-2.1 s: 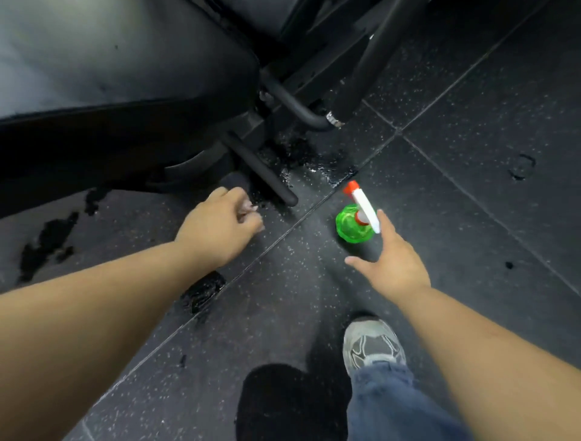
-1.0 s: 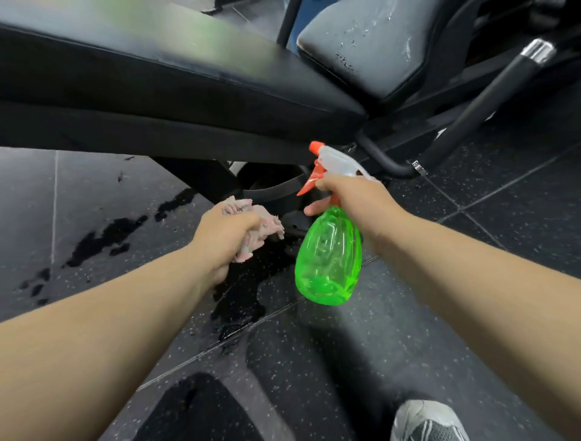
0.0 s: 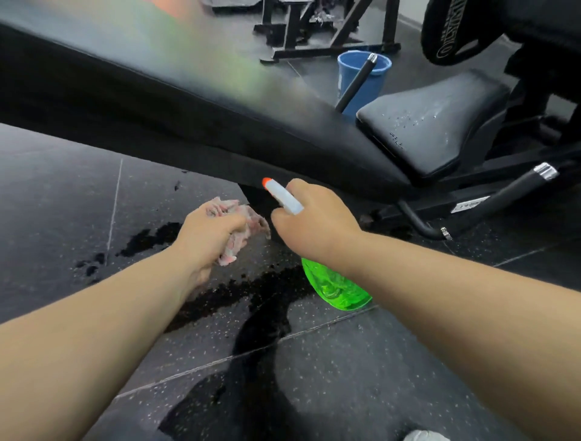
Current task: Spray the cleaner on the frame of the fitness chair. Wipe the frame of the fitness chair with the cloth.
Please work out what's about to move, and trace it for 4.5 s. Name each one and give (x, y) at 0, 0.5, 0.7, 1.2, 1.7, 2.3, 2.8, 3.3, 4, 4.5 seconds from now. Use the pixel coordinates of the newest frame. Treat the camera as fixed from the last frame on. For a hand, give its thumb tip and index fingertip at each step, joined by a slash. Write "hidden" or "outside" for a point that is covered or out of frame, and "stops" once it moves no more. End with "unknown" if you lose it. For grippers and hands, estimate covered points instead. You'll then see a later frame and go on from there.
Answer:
green spray bottle: (324, 268) (93, 227) outside outside (262, 271) (403, 339) (414, 355) stops
pink striped cloth: (238, 227) (35, 205) outside outside (201, 233) (359, 285) (374, 276) (362, 268) (352, 266) (349, 284)
left hand: (244, 229)/(242, 211) (46, 191)/(46, 186) outside outside (230, 236)/(223, 234) (356, 281)/(360, 278) (367, 261)/(376, 274) (358, 250)/(363, 260) (345, 244)/(349, 254) (354, 260)/(352, 248)
right hand: (277, 204)/(293, 209) outside/(7, 136) outside outside (245, 239)/(259, 244) (404, 319)/(400, 307) (408, 278)/(401, 289) (391, 260)/(387, 256) (386, 237)/(384, 241) (361, 267)/(362, 261)

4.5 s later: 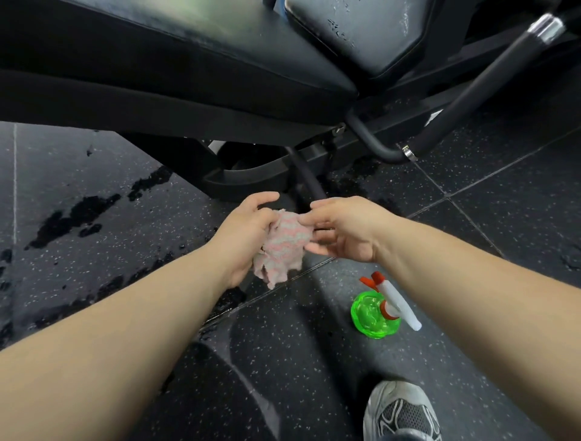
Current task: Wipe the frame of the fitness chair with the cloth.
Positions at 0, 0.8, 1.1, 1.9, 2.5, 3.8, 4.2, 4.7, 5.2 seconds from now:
pink striped cloth: (283, 244) (319, 148) (297, 145) (296, 138) (303, 141) (316, 145) (310, 152) (290, 145) (291, 152)
left hand: (285, 211)/(284, 196) (245, 128)/(229, 132) (245, 136)/(234, 137) (223, 131)/(221, 134) (220, 127)/(218, 135) (247, 145)/(249, 157) (235, 152)/(240, 165) (212, 117)/(202, 122) (206, 118)/(202, 125)
right hand: (295, 219)/(298, 211) (335, 146)/(325, 142) (298, 137)/(300, 131) (303, 146)/(307, 129) (293, 138)/(305, 135) (323, 138)/(318, 126) (314, 157)/(318, 137) (287, 134)/(274, 134) (288, 141)/(274, 142)

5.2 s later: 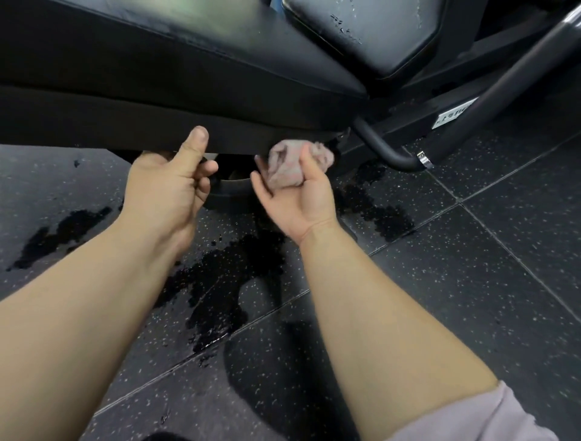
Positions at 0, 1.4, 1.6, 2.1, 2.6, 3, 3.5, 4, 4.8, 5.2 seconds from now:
pink striped cloth: (295, 161) (325, 184) (311, 157) (264, 164) (244, 158) (192, 154) (98, 147) (100, 150) (161, 176) (97, 185)
left hand: (199, 128)/(194, 136) (250, 171)/(224, 149) (237, 162)/(216, 144) (203, 123)/(198, 130) (194, 131)/(183, 142) (95, 124)/(75, 137) outside outside outside (68, 168)/(99, 179)
right hand: (291, 150)/(275, 150) (320, 190)/(320, 182) (331, 154)/(309, 141) (270, 147)/(264, 154) (257, 136)/(239, 144) (202, 124)/(189, 140) (118, 119)/(80, 125) (122, 120)/(86, 120) (216, 113)/(180, 128) (90, 142)/(91, 136)

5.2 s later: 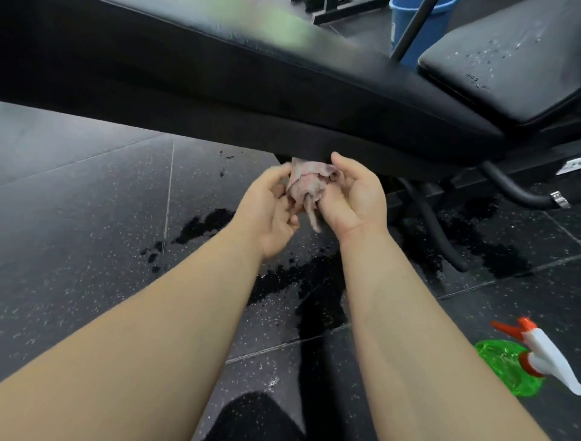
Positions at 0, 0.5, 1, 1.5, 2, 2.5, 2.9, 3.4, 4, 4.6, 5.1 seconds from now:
pink striped cloth: (310, 185) (305, 239) (289, 257) (271, 231) (234, 168) (238, 156) (238, 150) (244, 144) (218, 146) (279, 163) (263, 160)
left hand: (297, 173)/(312, 181) (281, 230)/(275, 212) (284, 245)/(276, 242) (261, 220)/(266, 216) (242, 155)/(233, 156) (245, 151)/(226, 143) (253, 177)/(250, 142) (280, 154)/(276, 141) (239, 167)/(213, 143) (289, 171)/(292, 158) (266, 160)/(273, 133)
right hand: (323, 158)/(311, 155) (313, 224)/(306, 213) (296, 243)/(294, 223) (282, 229)/(276, 217) (290, 99)/(290, 112) (312, 23)/(304, 37) (314, 30)/(305, 42) (318, 39)/(299, 43) (309, 61)/(296, 47) (334, 93)/(331, 52) (353, 132)/(368, 69)

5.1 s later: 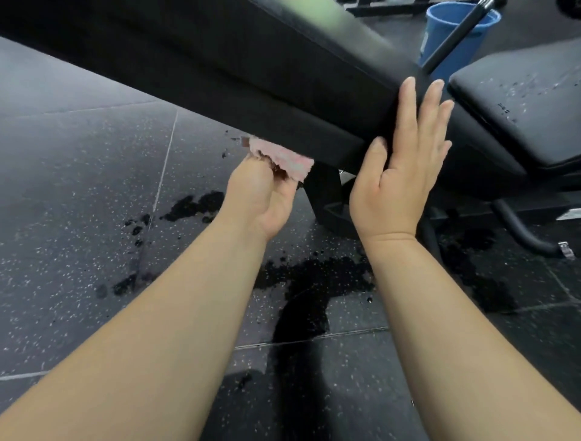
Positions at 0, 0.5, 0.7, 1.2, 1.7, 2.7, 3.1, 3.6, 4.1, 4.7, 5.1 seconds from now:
pink striped cloth: (280, 157) (220, 133) (120, 86) (1, 33) outside outside outside outside outside outside (169, 103)
left hand: (282, 157)/(297, 131) (241, 137)/(231, 118) (132, 73)/(111, 52) (55, 39)/(28, 13) outside outside outside outside outside outside (189, 76)/(205, 89)
right hand: (384, 146)/(416, 82) (329, 113)/(344, 30) (263, 38)/outside (245, 32)/outside outside outside unknown

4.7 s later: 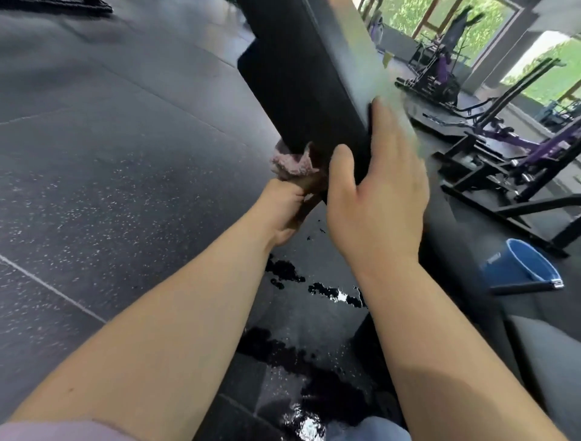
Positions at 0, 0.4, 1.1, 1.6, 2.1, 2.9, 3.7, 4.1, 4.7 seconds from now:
pink striped cloth: (294, 163) (372, 277) (387, 351) (461, 404) (445, 399) (429, 375) (396, 354) (486, 436) (445, 393)
left hand: (329, 183)/(326, 172) (403, 290)/(387, 273) (381, 378)/(387, 362) (420, 308)/(414, 302) (416, 306)/(406, 304) (435, 388)/(412, 406) (516, 420)/(531, 398) (512, 419)/(517, 391) (530, 421)/(532, 407)
right hand: (345, 148)/(384, 96) (455, 314)/(477, 285) (404, 367)/(399, 357) (447, 383)/(462, 389) (435, 382)/(444, 386) (444, 387)/(448, 397) (411, 371)/(404, 352) (489, 436)/(506, 438) (423, 393)/(449, 384)

